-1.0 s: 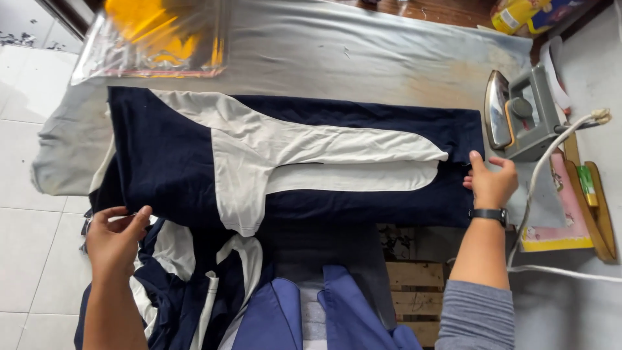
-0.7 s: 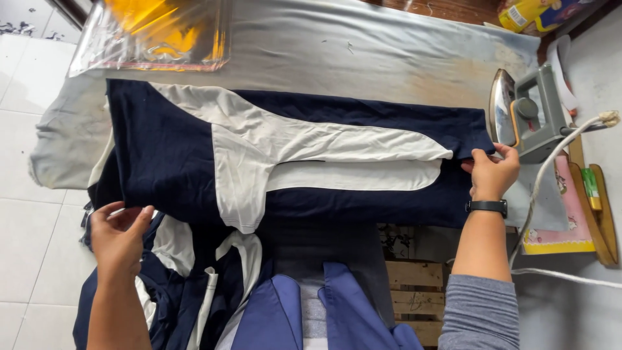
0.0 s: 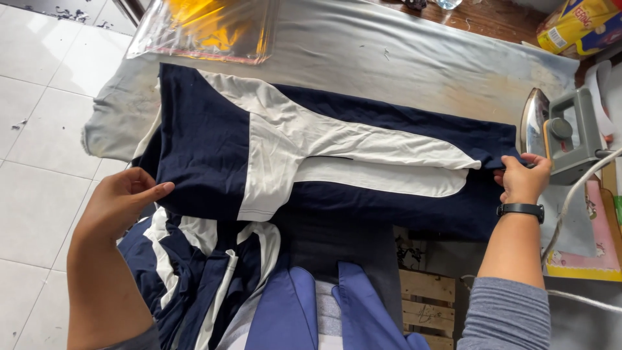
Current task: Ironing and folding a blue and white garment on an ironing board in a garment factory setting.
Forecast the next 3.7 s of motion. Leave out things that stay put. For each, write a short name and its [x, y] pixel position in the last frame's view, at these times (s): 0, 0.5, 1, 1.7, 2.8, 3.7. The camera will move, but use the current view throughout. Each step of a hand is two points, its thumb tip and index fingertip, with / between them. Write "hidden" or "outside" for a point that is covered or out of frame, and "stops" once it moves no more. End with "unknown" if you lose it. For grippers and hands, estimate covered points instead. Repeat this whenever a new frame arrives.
left hand: [173, 186]/[151, 200] [123, 153]/[125, 147] [136, 172]/[148, 159] [189, 100]/[190, 70] [199, 115]/[199, 80] [171, 69]/[161, 74]
right hand: [507, 157]/[523, 157] [516, 140]/[533, 130] [500, 174]/[517, 161] [261, 143]/[267, 133] [284, 138]/[284, 105] [399, 150]/[422, 129]

